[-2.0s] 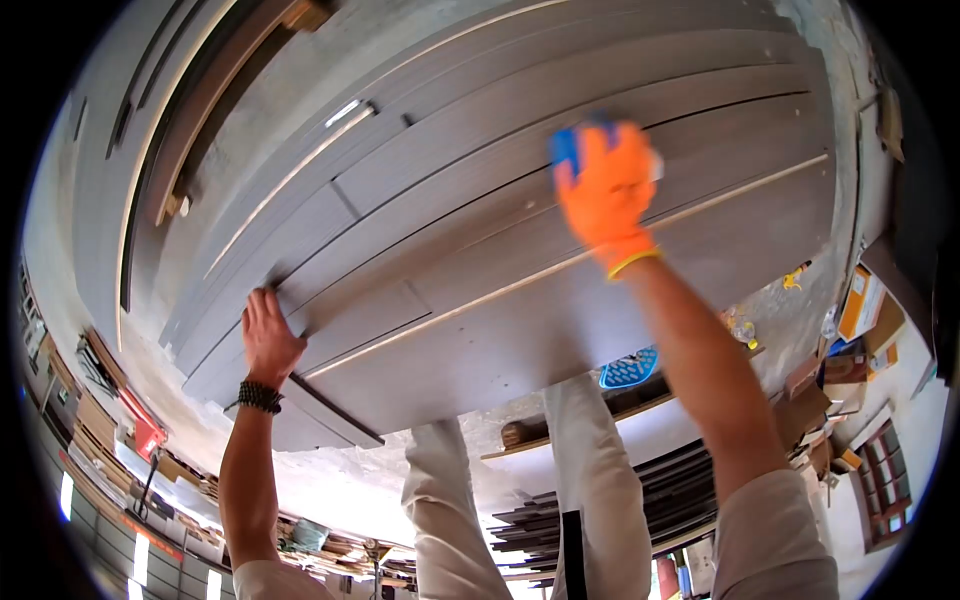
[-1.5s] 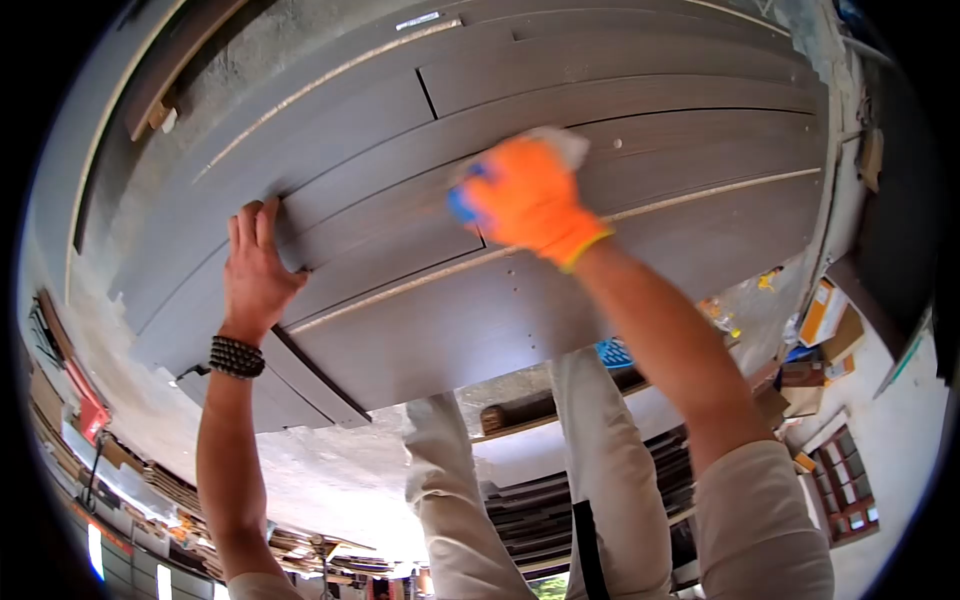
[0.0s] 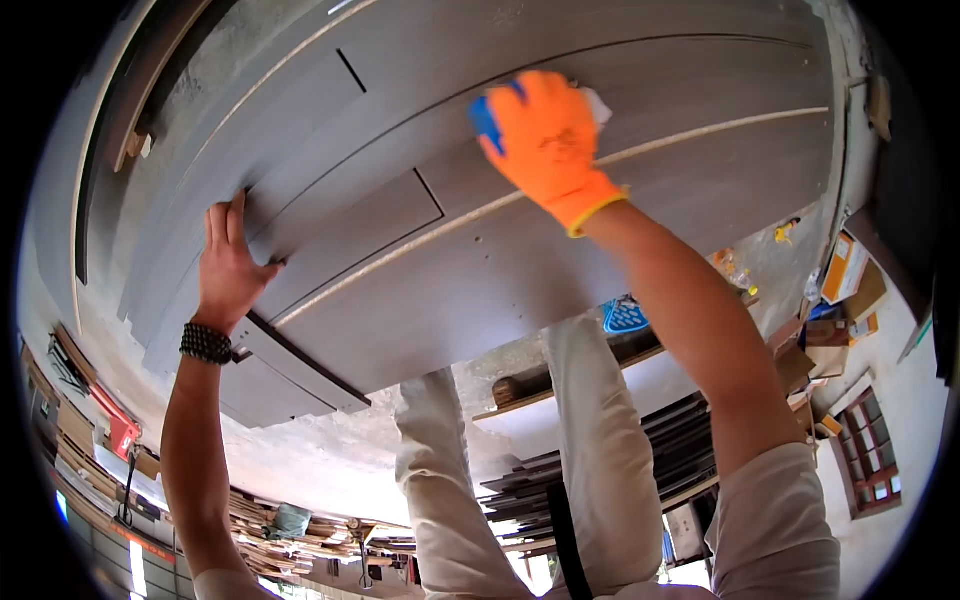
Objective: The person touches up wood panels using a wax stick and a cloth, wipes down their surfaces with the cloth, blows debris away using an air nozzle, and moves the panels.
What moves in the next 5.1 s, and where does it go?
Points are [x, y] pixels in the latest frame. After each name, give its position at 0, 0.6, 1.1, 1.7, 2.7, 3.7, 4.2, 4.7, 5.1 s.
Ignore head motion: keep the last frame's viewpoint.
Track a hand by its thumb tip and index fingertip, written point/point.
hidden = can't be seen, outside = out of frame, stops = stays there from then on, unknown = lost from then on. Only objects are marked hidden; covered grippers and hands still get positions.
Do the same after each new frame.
crumpled beige cloth: [594, 108] [430, 265] [263, 184] [316, 127] [191, 292] [166, 311] [166, 356] [154, 368] [164, 360]
left hand: [272, 263]/[243, 189] [449, 273]/[434, 223] [346, 192]/[308, 174] [385, 133]/[353, 77] [205, 272]/[169, 247] [179, 302]/[149, 292] [142, 357]/[148, 355] [149, 371]/[141, 367] [148, 363]/[143, 368]
right hand: [487, 131]/[494, 105] [463, 195]/[453, 148] [497, 8]/outside [498, 25]/outside [507, 10]/outside [209, 261]/[184, 239] [210, 262]/[193, 227] [224, 254]/[197, 228] [223, 251]/[193, 227]

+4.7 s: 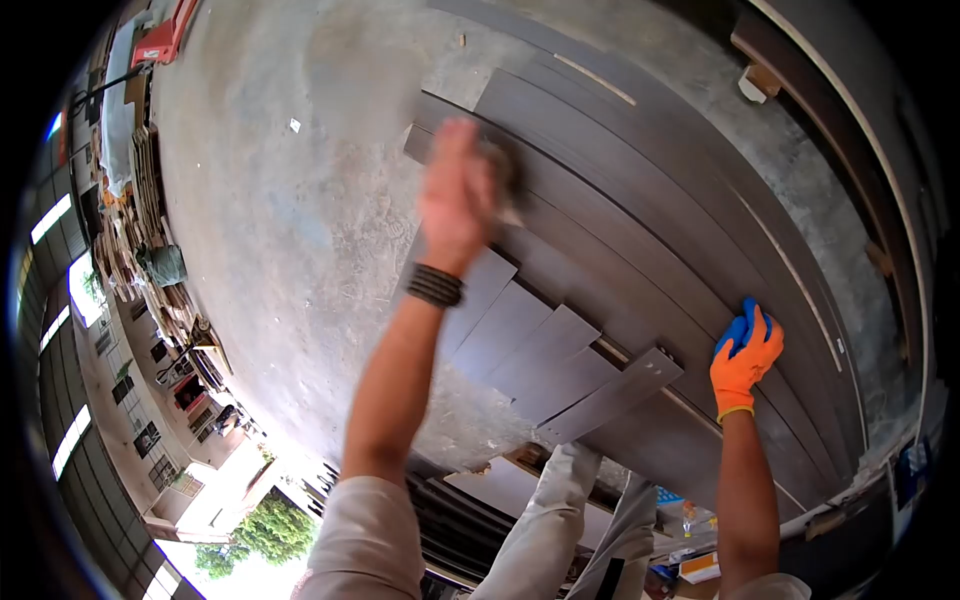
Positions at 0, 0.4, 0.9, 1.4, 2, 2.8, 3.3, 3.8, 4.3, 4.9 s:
crumpled beige cloth: [498, 177] [475, 165] [500, 187] [477, 157] [755, 390] [772, 511] [629, 567] [614, 571] [620, 585] [646, 571]
left hand: [480, 163]/[465, 126] [445, 121]/[411, 99] [484, 144]/[449, 109] [464, 111]/[448, 100] [775, 376]/[792, 347] [774, 509]/[781, 510] [643, 558]/[640, 542] [670, 565]/[671, 565] [706, 562]/[703, 561] [701, 531]/[693, 535]
right hand: [730, 336]/[755, 304] [733, 336]/[758, 303] [732, 337]/[757, 303] [722, 334]/[749, 304] [793, 464]/[815, 460] [654, 543]/[661, 537] [648, 575]/[649, 558] [623, 571]/[624, 563] [625, 581]/[624, 574] [646, 572]/[641, 563]

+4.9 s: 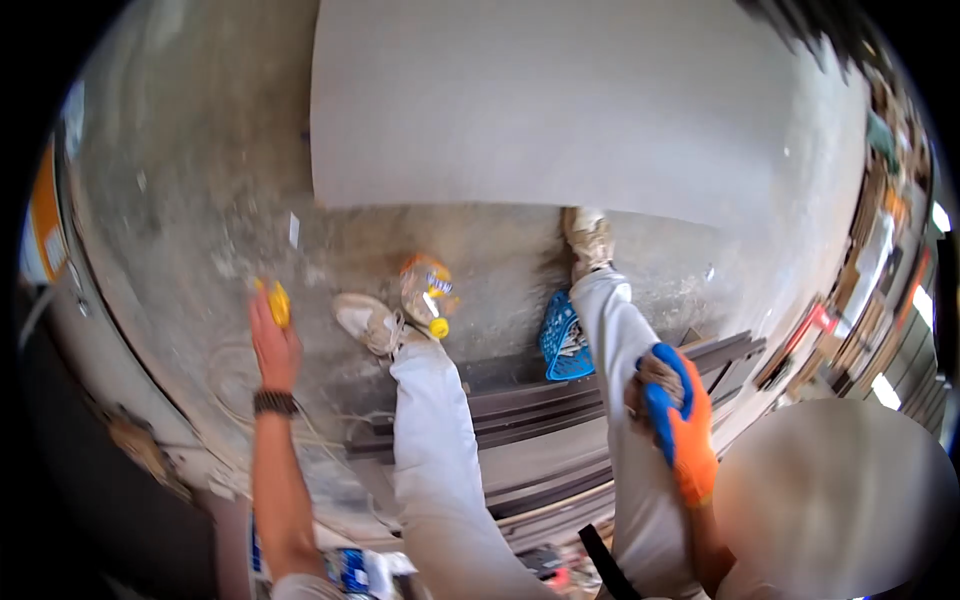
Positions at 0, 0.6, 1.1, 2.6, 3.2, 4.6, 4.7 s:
crumpled beige cloth: [646, 394] [800, 384] [849, 415] outside outside [883, 406] [872, 386]
yellow air nozzle with hose: [278, 303] [778, 265] hidden [593, 549] [591, 574] hidden hidden
left hand: [288, 309]/[268, 279] [803, 294]/[783, 286] unknown
right hand: [644, 397]/[649, 361] [804, 386]/[806, 351] [870, 383]/[864, 378] outside outside [901, 394]/[892, 374] [889, 368]/[884, 353]

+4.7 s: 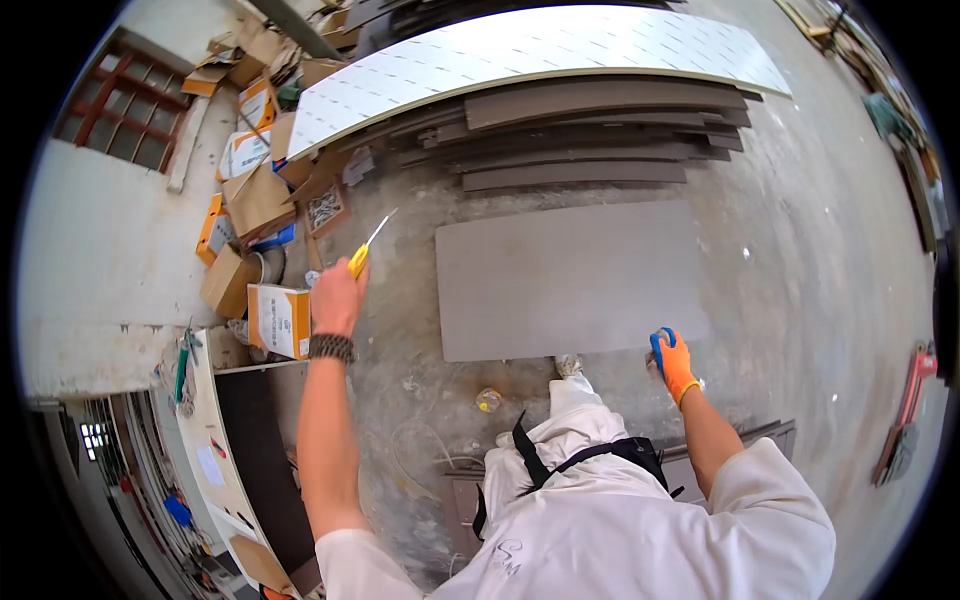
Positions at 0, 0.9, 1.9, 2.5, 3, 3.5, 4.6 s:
crumpled beige cloth: [655, 357] [641, 426] hidden hidden [440, 412] [611, 382] [622, 359]
yellow air nozzle with hose: [358, 261] [419, 387] [326, 472] [397, 454] stops
plastic bottle with yellow cap: [489, 400] [489, 400] [489, 400] [440, 414] [419, 416] stops
blue plastic basket of wax sticks: [570, 425] [570, 425] [570, 425] [570, 425] [570, 425] [558, 420] [390, 369]
left hand: [369, 265]/[349, 275] [411, 408]/[400, 406] [339, 476]/[331, 466] [513, 469]/[511, 466] [512, 442]/[511, 439] [547, 425]/[546, 428] [508, 345]/[513, 344]
right hand: [656, 336]/[661, 333] [638, 402]/[642, 397] [481, 420]/[476, 401] [432, 420]/[428, 415] [442, 417]/[439, 409] [604, 374]/[610, 370] [629, 340]/[616, 344]

